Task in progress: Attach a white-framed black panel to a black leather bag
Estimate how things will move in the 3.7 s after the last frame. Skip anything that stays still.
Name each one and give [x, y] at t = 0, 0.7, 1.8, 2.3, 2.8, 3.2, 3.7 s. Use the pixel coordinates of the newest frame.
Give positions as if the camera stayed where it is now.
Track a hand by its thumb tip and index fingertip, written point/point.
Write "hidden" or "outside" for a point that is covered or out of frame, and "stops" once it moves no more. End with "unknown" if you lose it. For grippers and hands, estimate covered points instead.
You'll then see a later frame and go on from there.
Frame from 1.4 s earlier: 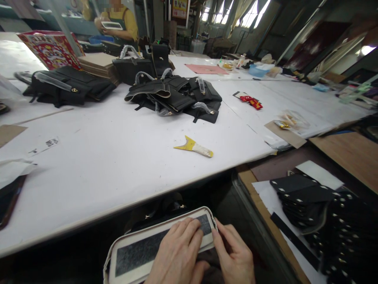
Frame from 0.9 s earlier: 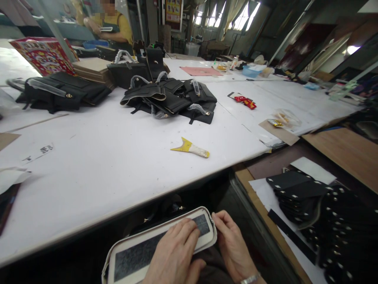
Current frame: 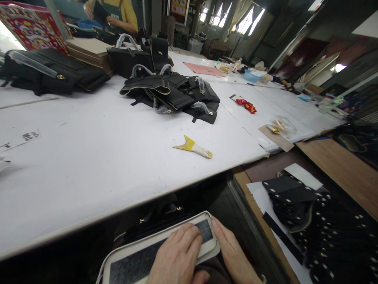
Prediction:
white-framed black panel: [157, 252] [159, 255] [164, 248] [178, 241] [165, 251] [169, 254] [164, 259]
black leather bag: [157, 222] [155, 225] [165, 221] [171, 214] [157, 227] [158, 229] [152, 233]
left hand: [206, 279]/[204, 243] [208, 272]/[205, 240] outside/[86, 263] unknown
right hand: [215, 221]/[204, 213] [207, 221]/[201, 211] [211, 220]/[200, 218] [209, 224]/[203, 213] [152, 281]/[135, 281] outside outside

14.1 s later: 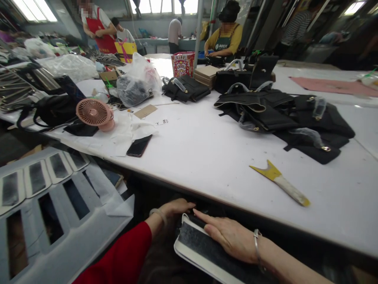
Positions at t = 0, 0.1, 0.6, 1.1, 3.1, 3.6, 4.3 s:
white-framed black panel: [217, 254] [217, 254] [227, 261] [228, 257] [227, 256] [228, 258] [226, 252]
black leather bag: [214, 219] [216, 223] [223, 231] [223, 228] [231, 234] [231, 237] [230, 233]
right hand: [205, 226]/[195, 212] [219, 234]/[207, 216] [248, 250]/[231, 232] [230, 225]/[223, 216] unknown

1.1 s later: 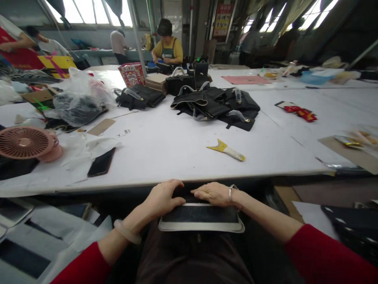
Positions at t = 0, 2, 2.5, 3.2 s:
left hand: [185, 202]/[186, 192] [228, 224]/[226, 230] [229, 225]/[226, 230] [214, 227]/[218, 233]

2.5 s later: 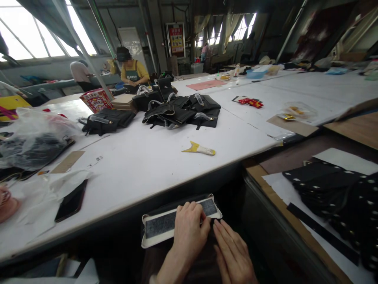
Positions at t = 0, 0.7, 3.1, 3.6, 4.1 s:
black leather bag: [177, 204] [178, 203] [182, 210] [183, 207] [179, 208]
left hand: [206, 217]/[204, 223] [193, 225]/[197, 229] unknown
right hand: [220, 249]/[215, 230] [211, 246]/[207, 227] [164, 262]/[158, 248] [163, 257]/[157, 248] [163, 257]/[156, 240]

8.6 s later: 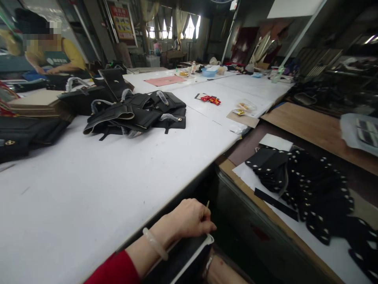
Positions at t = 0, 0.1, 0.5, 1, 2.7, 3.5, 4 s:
white-framed black panel: [176, 264] [177, 260] [178, 256] [175, 264] [175, 256] [181, 246] [181, 250]
black leather bag: [192, 271] [192, 268] [191, 270] [189, 278] [189, 272] [165, 241] [163, 243]
left hand: [215, 230]/[207, 231] [214, 234]/[208, 228] [211, 231]/[210, 233] [212, 234]/[211, 234] [209, 227]/[210, 224] [216, 203]/[217, 239] [217, 209]/[214, 244]

